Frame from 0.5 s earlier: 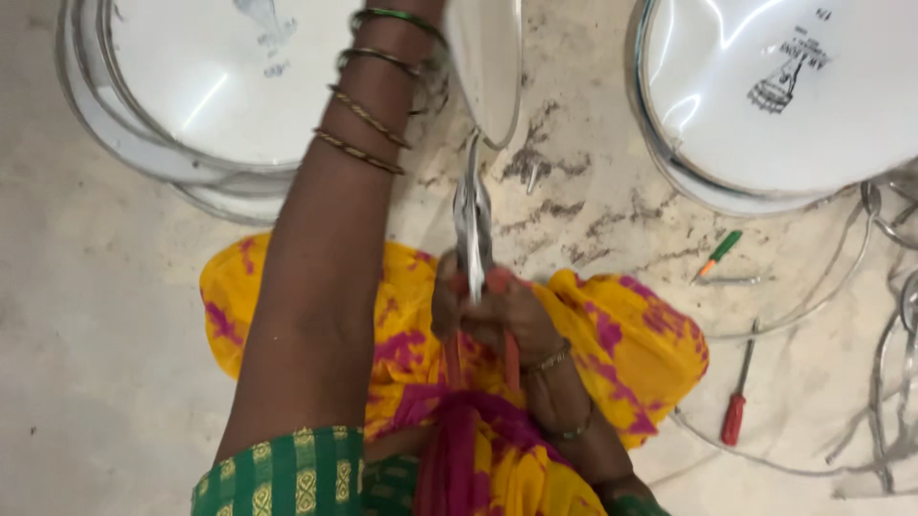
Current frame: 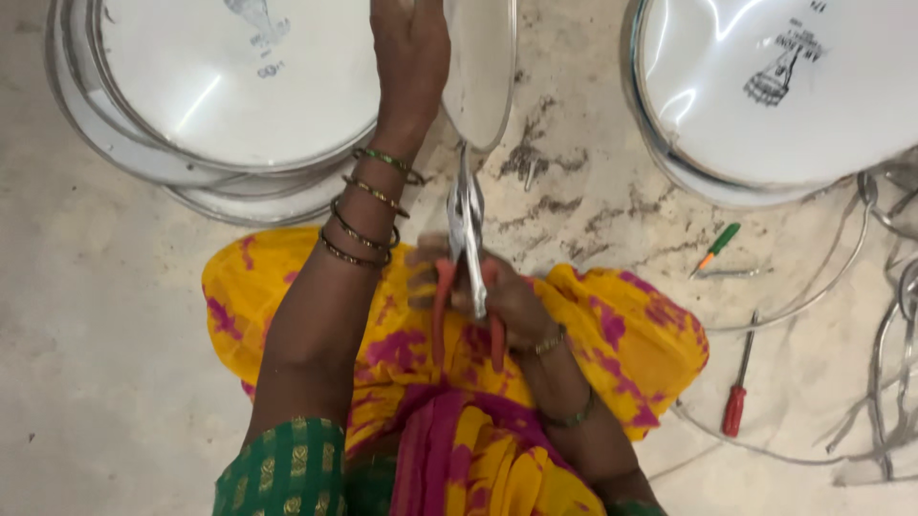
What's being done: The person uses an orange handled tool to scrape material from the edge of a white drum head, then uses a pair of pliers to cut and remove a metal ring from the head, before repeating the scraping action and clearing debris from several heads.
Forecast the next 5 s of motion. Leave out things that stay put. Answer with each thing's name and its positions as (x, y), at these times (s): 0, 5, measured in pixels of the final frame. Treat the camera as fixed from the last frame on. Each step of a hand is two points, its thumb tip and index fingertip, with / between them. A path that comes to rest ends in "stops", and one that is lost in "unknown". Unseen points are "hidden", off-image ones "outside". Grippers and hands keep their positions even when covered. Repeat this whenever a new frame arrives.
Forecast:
white drum head: (480, 64) (575, 11)
red-handled pliers: (468, 258) (711, 109)
silver metal rim strip: (470, 236) (879, 202)
left hand: outside/(421, 4) outside
right hand: (452, 299)/(432, 245) (687, 129)/(737, 60)

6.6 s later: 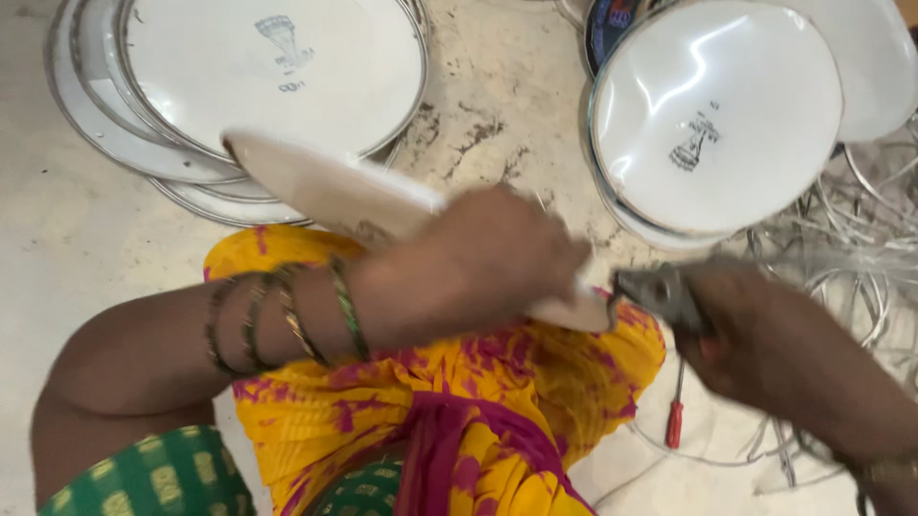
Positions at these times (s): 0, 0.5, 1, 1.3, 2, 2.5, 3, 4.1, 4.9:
white drum head: (402, 222) (390, 267) (363, 239) (391, 243) (381, 212) (338, 233) (319, 213) (328, 179) (284, 194)
red-handled pliers: (674, 301) (684, 416) (822, 413) (757, 294) (662, 290) (625, 344) (681, 382) (613, 232) (629, 352)
silver metal rim strip: (775, 265) (620, 398) (753, 407) (765, 285) (769, 259) (744, 337) (640, 389) (746, 177) (708, 347)
left hand: (532, 288)/(546, 262) (519, 358)/(491, 348) (444, 305)/(380, 280) (461, 244)/(399, 231) (536, 277)/(518, 264) (500, 321)/(482, 318) (431, 315)/(410, 300) (404, 193)/(344, 183) (439, 292)/(408, 293)
right hand: (681, 331)/(679, 312) (699, 408)/(717, 396) (771, 413)/(777, 409) (701, 308)/(705, 293) (633, 315)/(626, 270) (631, 357)/(647, 340) (698, 376)/(695, 368) (617, 256)/(618, 232) (676, 360)/(685, 360)

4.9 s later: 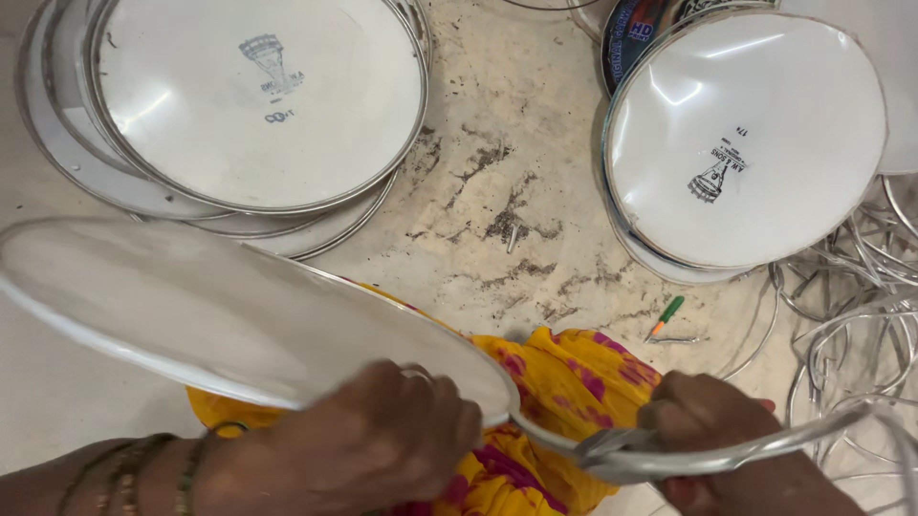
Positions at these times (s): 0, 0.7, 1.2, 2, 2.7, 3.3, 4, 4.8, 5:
white drum head: (258, 318) (255, 291) (242, 299) (247, 312) (298, 310) (196, 326) (230, 283) (249, 300) (244, 293)
red-handled pliers: (631, 449) (642, 330) (607, 312) (570, 311) (619, 451) (734, 431) (608, 316) (597, 400) (582, 444)
silver metal rim strip: (717, 459) (725, 331) (759, 299) (792, 279) (754, 483) (716, 425) (754, 317) (749, 403) (711, 482)
left hand: (429, 430)/(393, 437) (396, 327)/(311, 312) (382, 312)/(302, 313) (398, 320)/(311, 304) (480, 425)/(458, 425) (360, 401)/(256, 402) (436, 328)/(338, 302) (475, 400)/(455, 395) (423, 431)/(418, 406)
right hand: (682, 466)/(691, 470) (608, 341)/(617, 322) (575, 325)/(572, 307) (563, 329)/(576, 314) (641, 469)/(654, 462) (717, 436)/(720, 423) (582, 326)/(573, 297) (620, 434)/(618, 407) (610, 446)/(613, 424)

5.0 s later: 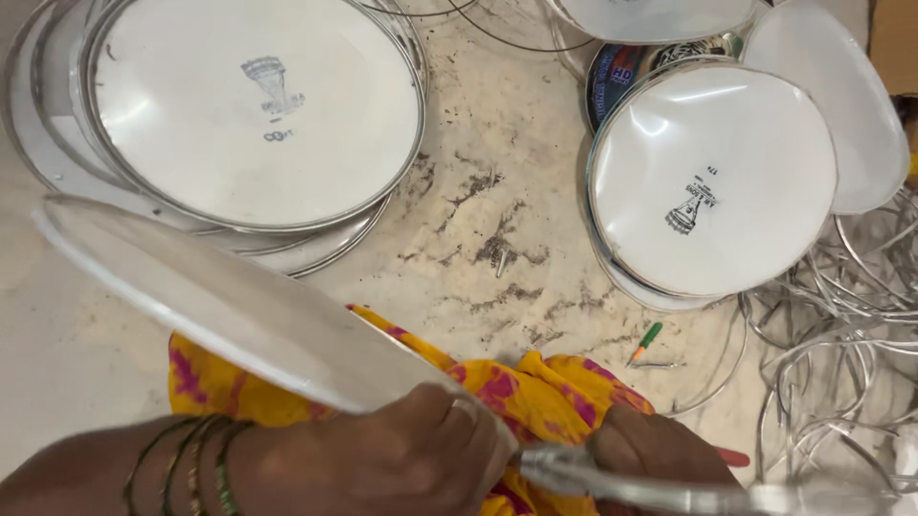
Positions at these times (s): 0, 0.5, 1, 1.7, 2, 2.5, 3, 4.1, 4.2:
white drum head: (273, 322) (249, 310) (247, 293) (322, 296) (328, 292) (334, 266) (357, 297) (365, 261) (365, 260)
red-handled pliers: (581, 466) (682, 463) (651, 336) (613, 356) (617, 429) (683, 465) (725, 385) (591, 334) (594, 337)
silver metal rim strip: (703, 499) (668, 467) (768, 332) (802, 351) (713, 481) (614, 450) (771, 388) (762, 318) (763, 327)
left hand: (448, 458)/(444, 433) (359, 381)/(304, 381) (387, 299)/(298, 308) (485, 377)/(432, 336) (487, 396)/(465, 401) (492, 385)/(414, 367) (437, 341)/(346, 308) (470, 303)/(398, 252) (471, 312)/(401, 255)
right hand: (607, 467)/(610, 445) (671, 459)/(664, 450) (601, 356)/(588, 325) (617, 389)/(625, 360) (640, 444)/(650, 428) (701, 460)/(701, 441) (711, 379)/(712, 351) (596, 357)/(588, 327) (598, 366)/(582, 329)

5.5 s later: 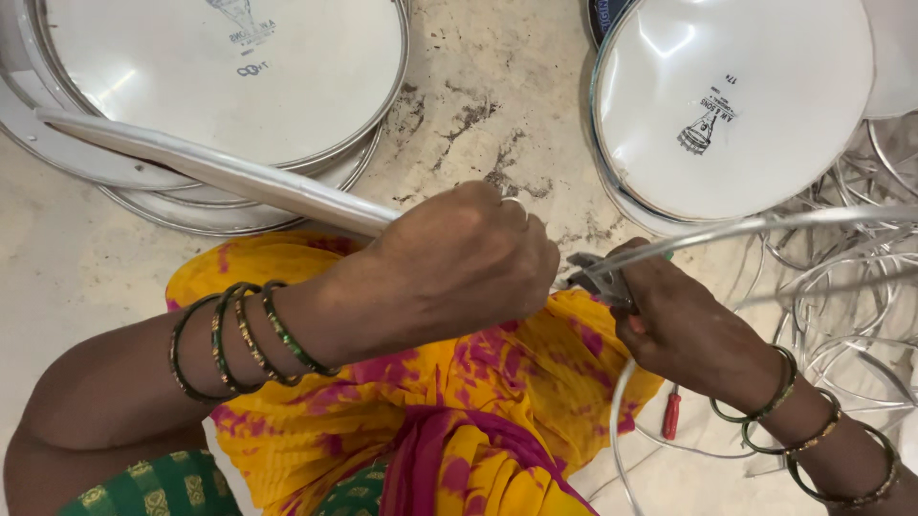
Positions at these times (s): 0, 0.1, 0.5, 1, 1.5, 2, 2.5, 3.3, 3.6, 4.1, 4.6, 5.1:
white drum head: (294, 198) (293, 199) (260, 245) (269, 220) (298, 237) (297, 247) (274, 222) (269, 230) (158, 107) (256, 154) (306, 185) (329, 183)
red-handled pliers: (610, 284) (608, 290) (585, 386) (721, 405) (718, 269) (609, 268) (604, 368) (817, 361) (888, 359) (648, 205) (562, 208) (557, 247)
silver metal rim strip: (789, 221) (786, 240) (691, 411) (660, 396) (849, 258) (831, 240) (785, 381) (834, 278) (862, 184) (692, 134) (664, 159) (547, 233)
thin rusty wire ring: hidden hidden hidden hidden hidden hidden hidden hidden hidden (505, 117) (524, 123) (541, 76)
left hand: (511, 246)/(477, 258) (506, 261)/(478, 268) (437, 349)/(409, 350) (356, 293)/(282, 289) (314, 206)/(259, 243) (373, 218)/(293, 216) (465, 340)/(443, 342) (297, 269)/(246, 260) (68, 77)/(5, 80) (151, 43)/(95, 27) (264, 12)/(198, 58) (321, 53)/(282, 59)
right hand: (626, 318)/(616, 287) (632, 318)/(625, 289) (612, 391)/(618, 371) (725, 385)/(720, 373) (662, 290)/(661, 257) (615, 292)/(617, 278) (622, 385)/(629, 363) (739, 401)/(746, 398) (826, 298)/(829, 286) (645, 208)/(637, 197) (578, 211)/(578, 189) (522, 205)/(521, 190)

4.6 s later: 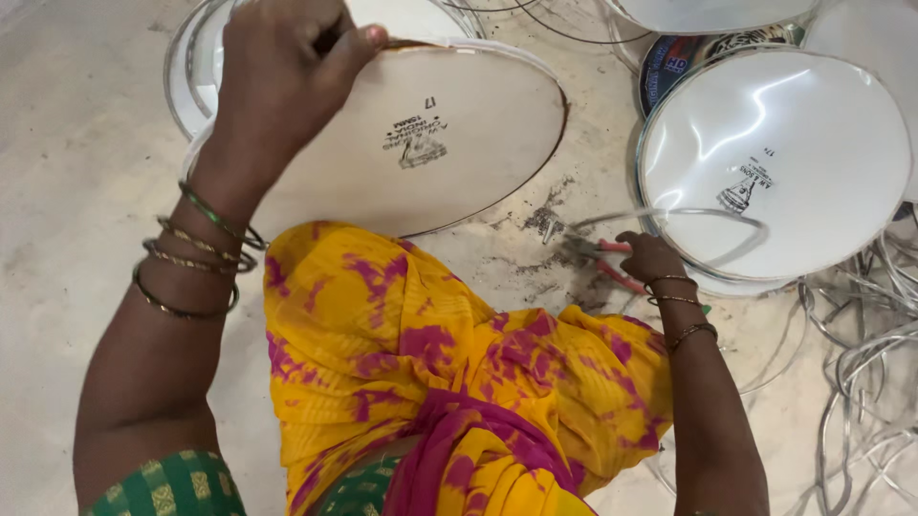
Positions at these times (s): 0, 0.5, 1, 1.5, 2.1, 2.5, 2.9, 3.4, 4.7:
white drum head: (390, 138) (388, 168) (380, 183) (393, 203) (536, 170) (774, 135) (797, 179) (718, 175) (718, 175)
red-handled pliers: (602, 258) (591, 281) stops
silver metal rim strip: (703, 215) (584, 249) (540, 276) stops
thin rusty wire ring: (559, 129) (578, 103) (551, 116) (521, 162) (322, 191) (359, 185) (254, 136) (568, 53) hidden
left hand: (385, 32)/(336, 58) (414, 72)/(385, 78) (441, 88)/(423, 91) (488, 144)/(473, 115) (451, 327)/(455, 322) (248, 172)/(253, 153) (101, 81)/(106, 85) outside/(355, 12) (575, 129)/(543, 18)
right hand: (618, 261)/(619, 242) (560, 237)/(561, 226) (575, 197)/(573, 172) (512, 153)/(523, 168) (670, 92)/(684, 103) (898, 181)/(890, 189) (830, 245)/(854, 269) (630, 148)/(656, 124) (684, 48)/(670, 51)

